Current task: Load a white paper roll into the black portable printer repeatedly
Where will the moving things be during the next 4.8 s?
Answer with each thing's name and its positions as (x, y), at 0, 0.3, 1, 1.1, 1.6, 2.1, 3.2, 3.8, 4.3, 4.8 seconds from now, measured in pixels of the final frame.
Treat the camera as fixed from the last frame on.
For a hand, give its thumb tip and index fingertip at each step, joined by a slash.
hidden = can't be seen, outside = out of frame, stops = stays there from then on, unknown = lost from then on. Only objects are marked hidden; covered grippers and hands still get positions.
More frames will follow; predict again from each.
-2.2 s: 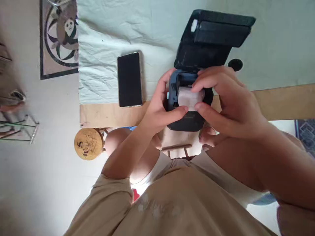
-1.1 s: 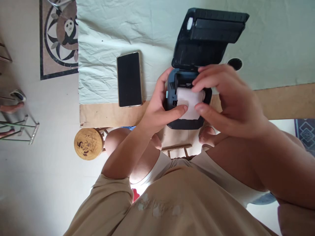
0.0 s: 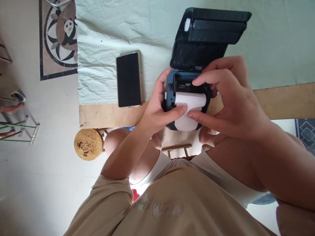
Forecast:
black portable printer: (190, 85) (190, 86) (188, 94) (187, 94) (188, 98) (187, 96) (188, 91) (191, 82) (194, 86) (193, 81)
white paper roll with narrow core: (190, 105) (190, 106) (187, 116) (187, 118) (184, 125) (183, 124) (188, 120) (194, 97) (196, 103) (306, 48)
left hand: (185, 118)/(175, 71) (186, 119)/(176, 71) (186, 119)/(172, 71) (186, 117)/(171, 70) (182, 111)/(179, 82) (180, 102)/(179, 81) (163, 78)/(178, 86) (176, 86)/(185, 79) (181, 87)/(193, 86) (177, 83)/(186, 81)
right hand: (193, 112)/(197, 85) (237, 79)/(261, 3) (199, 107)/(201, 94) (198, 107)/(199, 93) (190, 111)/(193, 70) (190, 108)/(193, 68) (192, 110)/(204, 58) (223, 73)/(224, 77) (200, 107)/(198, 88) (312, 36)/(287, 45)

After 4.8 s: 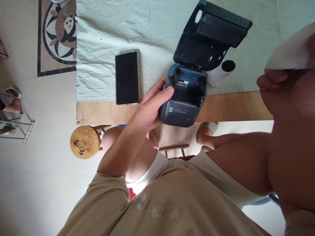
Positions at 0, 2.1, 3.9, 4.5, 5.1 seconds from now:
black portable printer: (188, 80) (183, 83) (187, 83) (181, 92) (183, 94)
white paper roll with narrow core: (291, 52) (262, 63) stops
white paper roll with wide core: (222, 71) hidden (183, 102) (182, 114) (179, 120)
left hand: (173, 82)/(182, 80) (171, 85)/(180, 84) (180, 107)/(175, 71) (180, 106)/(172, 72) (172, 96)/(176, 79)

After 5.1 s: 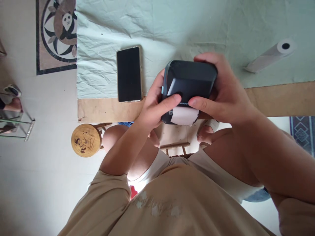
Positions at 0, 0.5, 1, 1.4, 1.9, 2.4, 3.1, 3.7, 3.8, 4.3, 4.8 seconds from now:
black portable printer: (188, 88) (185, 87) (190, 79) (191, 80) (194, 81) (188, 75) (188, 76) (192, 75) (191, 75) (190, 75) (186, 78)
white paper roll with narrow core: (271, 56) (271, 56) (271, 56) (271, 56) (271, 56) (271, 56) (271, 56) (241, 65) (236, 66) (211, 73) (195, 75)
white paper roll with wide core: (185, 115) (182, 110) (190, 91) (191, 93) (195, 97) (270, 42) (226, 59) stops
left hand: (178, 90)/(180, 74) (162, 75)/(175, 78) (173, 79)/(184, 68) (175, 79)/(187, 73) (180, 82)/(191, 77) (167, 74)/(178, 74) (169, 76)/(180, 71) (172, 75)/(184, 73) (172, 75)/(184, 75) (172, 75)/(183, 76) (173, 80)/(180, 77)
right hand: (189, 104)/(193, 63) (194, 106)/(196, 58) (262, 41)/(253, 46) (201, 88)/(197, 88) (198, 103)/(199, 79) (254, 51)/(260, 36) (269, 55)/(311, 10) unknown

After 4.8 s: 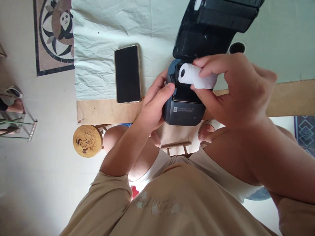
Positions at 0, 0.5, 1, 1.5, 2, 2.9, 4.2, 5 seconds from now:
black portable printer: (187, 77) (189, 77) (188, 77) (189, 77) (190, 77) (191, 79) (191, 91) (190, 90)
white paper roll with narrow core: (197, 76) (190, 87) (187, 90) (191, 96) (191, 97) (191, 96) (189, 115) (187, 114)
left hand: (172, 80)/(181, 76) (173, 79)/(182, 72) (184, 101)/(175, 66) (183, 104)/(178, 66) (185, 107)/(178, 65) (186, 115)/(176, 64) (182, 96)/(180, 64) (166, 75)/(181, 76)
right hand: (203, 85)/(202, 77) (202, 90)/(202, 93) (189, 109)/(191, 108) (191, 105)/(193, 85) (193, 102)/(196, 87) unknown

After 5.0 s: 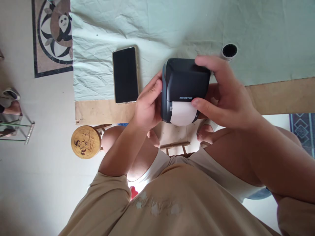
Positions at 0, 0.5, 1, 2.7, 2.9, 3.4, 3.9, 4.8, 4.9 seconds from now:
black portable printer: (185, 90) (185, 87) (186, 78) (194, 83) (191, 79) (188, 79) (187, 80) stops
white paper roll with narrow core: (183, 113) (181, 111) (187, 90) (283, 53) stops
white paper roll with wide core: (228, 52) (228, 52) hidden hidden (225, 55) (248, 44) (207, 82) (184, 95) (184, 96)
left hand: (162, 76)/(177, 76) (158, 71)/(177, 71) (173, 79)/(183, 67) (177, 81)/(191, 78) (169, 79)/(183, 75) (171, 82)/(179, 74) (172, 81)/(181, 75) (181, 103)/(182, 81) (183, 104)/(182, 82)
right hand: (193, 104)/(195, 63) (195, 105)/(198, 56) (206, 73)/(203, 73) unknown

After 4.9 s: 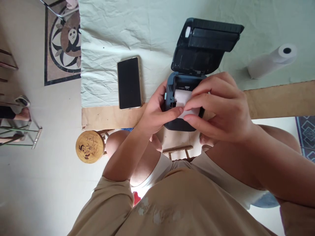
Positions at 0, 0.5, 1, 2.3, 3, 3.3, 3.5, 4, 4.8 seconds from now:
black portable printer: (186, 88) (187, 88) (187, 88) (185, 98) (186, 96) (186, 95) (187, 95) (189, 85) (189, 90)
white paper roll with wide core: (185, 102) (188, 106) (188, 105) (185, 118) (184, 117) (185, 117) (182, 117) (188, 96) (217, 88)
left hand: (184, 110)/(182, 89) (186, 111)/(183, 88) (186, 112)/(183, 82) (179, 95)/(181, 83) (164, 82)/(177, 81) (164, 82)/(179, 78) (166, 80)/(180, 79) (175, 87)/(182, 74) (177, 88)/(184, 77)
right hand: (186, 115)/(189, 110) (190, 109)/(192, 101) (197, 106)/(202, 97) (190, 106)/(190, 72) (189, 103)/(191, 71) (190, 105)/(192, 68) (190, 112)/(193, 67) (238, 59)/(250, 64) (220, 97)/(225, 77)

